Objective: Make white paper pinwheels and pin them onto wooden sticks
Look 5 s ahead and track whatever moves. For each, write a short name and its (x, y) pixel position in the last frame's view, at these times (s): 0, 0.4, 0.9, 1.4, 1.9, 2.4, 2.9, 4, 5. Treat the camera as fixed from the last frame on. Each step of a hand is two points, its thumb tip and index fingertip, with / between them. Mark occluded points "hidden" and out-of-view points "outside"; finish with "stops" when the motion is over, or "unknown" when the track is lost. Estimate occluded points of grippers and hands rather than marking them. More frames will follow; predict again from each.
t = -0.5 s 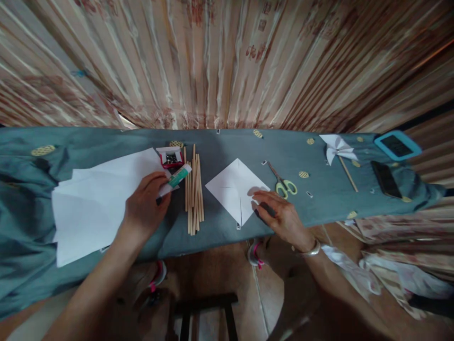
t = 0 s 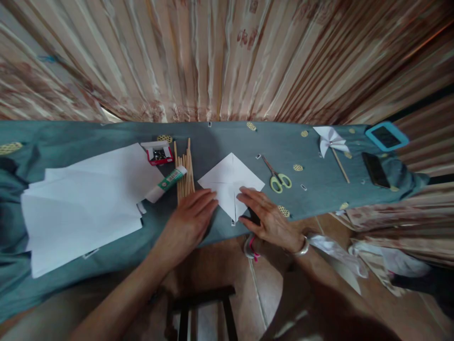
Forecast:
white slit paper square (pinwheel): (231, 185) (233, 184) (234, 183) (235, 188) (235, 192) stops
left hand: (209, 213)/(221, 202) (232, 219)/(237, 205) (232, 209)/(234, 210) (226, 196)/(229, 193) (230, 211)/(234, 210) (241, 235)/(242, 215) (243, 238)/(248, 203) (242, 237)/(250, 204) (244, 234)/(247, 196)
right hand: (243, 219)/(236, 198) (242, 221)/(238, 200) (240, 223)/(237, 200) (237, 229)/(238, 196) (250, 221)/(241, 215) (246, 208)/(246, 199) (246, 205)/(247, 200) (247, 204)/(246, 201) (254, 194)/(256, 189)

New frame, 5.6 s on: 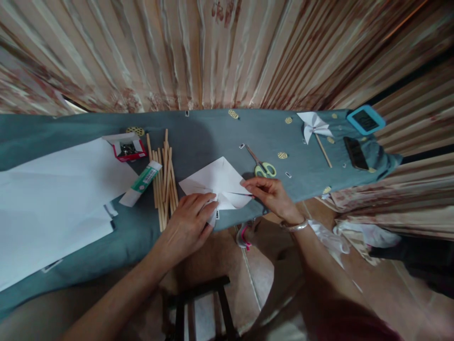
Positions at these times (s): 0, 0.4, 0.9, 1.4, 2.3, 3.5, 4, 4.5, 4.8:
left hand: (209, 219)/(218, 204) (198, 202)/(210, 198) (212, 230)/(224, 209) (219, 232)/(228, 210) stops
right hand: (247, 187)/(241, 186) (253, 207)/(247, 203) (252, 202)/(244, 198) (251, 193)/(244, 192) (232, 193)/(228, 196) (242, 197)/(240, 200) (236, 196)/(233, 198) (228, 195)/(229, 195) (228, 194)/(229, 194)

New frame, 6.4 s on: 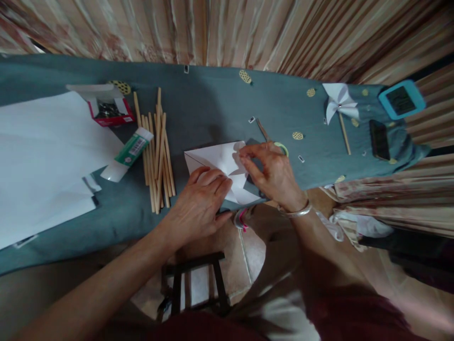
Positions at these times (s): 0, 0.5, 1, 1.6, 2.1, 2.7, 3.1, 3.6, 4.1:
left hand: (229, 211)/(233, 187) (230, 209)/(233, 182) (228, 211)/(234, 184) (217, 206)/(223, 182) (205, 182)/(211, 160) (218, 203)/(225, 186) (219, 203)/(226, 184) (219, 208)/(227, 180) (220, 209)/(228, 189)
right hand: (241, 159)/(237, 157) (251, 159)/(242, 147) (246, 157)/(241, 144) (273, 179)/(262, 172) (252, 210)/(243, 205) (245, 199)/(239, 202) (231, 186)/(229, 177) (254, 206)/(243, 186) (247, 195)/(240, 197)

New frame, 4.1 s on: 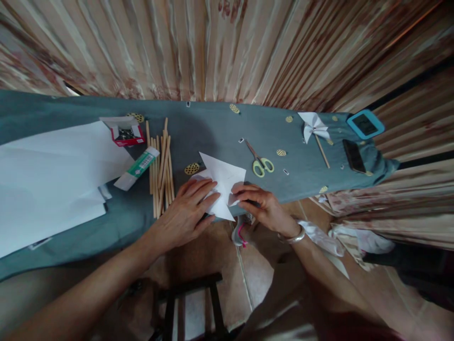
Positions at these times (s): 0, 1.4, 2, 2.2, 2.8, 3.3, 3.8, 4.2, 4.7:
left hand: (215, 216)/(222, 197) (206, 200)/(216, 188) (210, 195)/(215, 188) (210, 194)/(214, 190) (211, 195)/(213, 191) (211, 192)/(214, 190) (210, 192)/(212, 189) stops
right hand: (239, 203)/(232, 205) (236, 197)/(232, 198) (235, 200)/(229, 194) (234, 203)/(222, 195) (232, 204)/(221, 192) (228, 203)/(218, 192) (227, 203)/(217, 191) (226, 202)/(216, 193) (226, 202)/(214, 190)

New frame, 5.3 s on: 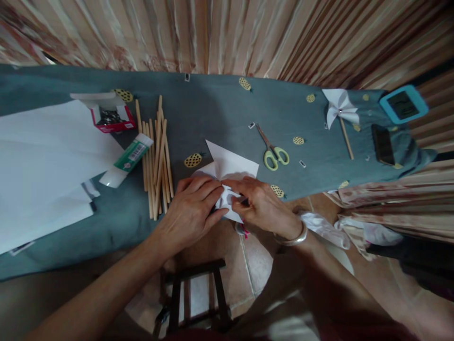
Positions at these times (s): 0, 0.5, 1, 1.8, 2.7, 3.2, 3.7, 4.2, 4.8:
left hand: (228, 209)/(224, 192) (227, 210)/(225, 192) (228, 212)/(225, 194) (232, 216)/(226, 192) (232, 216)/(229, 190) (231, 215)/(229, 187) (233, 218)/(224, 192) (233, 221)/(226, 194) (218, 218)/(212, 183)
right hand: (234, 197)/(221, 182) (238, 189)/(234, 186) (233, 184)/(232, 172) (233, 184)/(230, 172) (233, 185)/(228, 174) (235, 189)/(222, 184) (227, 193)/(215, 185) (256, 167)/(244, 155) (243, 167)/(240, 156)

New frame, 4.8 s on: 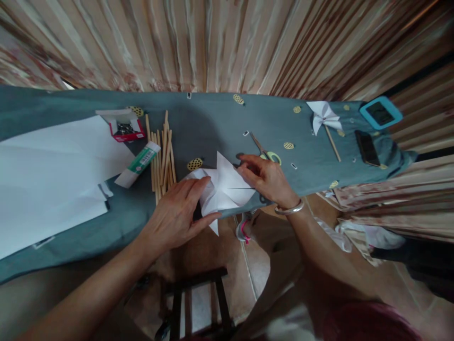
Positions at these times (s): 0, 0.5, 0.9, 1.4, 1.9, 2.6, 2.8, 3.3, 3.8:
white slit paper square (pinwheel): (220, 189) (226, 174) (221, 174) (222, 174) (220, 175) (218, 173) stops
left hand: (218, 213)/(212, 182) (212, 197)/(200, 157) (207, 190)/(195, 155) (211, 196)/(212, 163) (220, 209)/(227, 188) (220, 208)/(224, 187) (221, 209)/(225, 189) (225, 213)/(228, 193) (227, 210)/(227, 184)
right hand: (239, 168)/(237, 160) (251, 169)/(249, 159) (249, 194)/(239, 187) (249, 195)/(238, 188) (249, 193)/(235, 184) (242, 180)/(234, 180) (236, 177)/(228, 175) (231, 175)/(228, 165) (231, 174)/(228, 164)

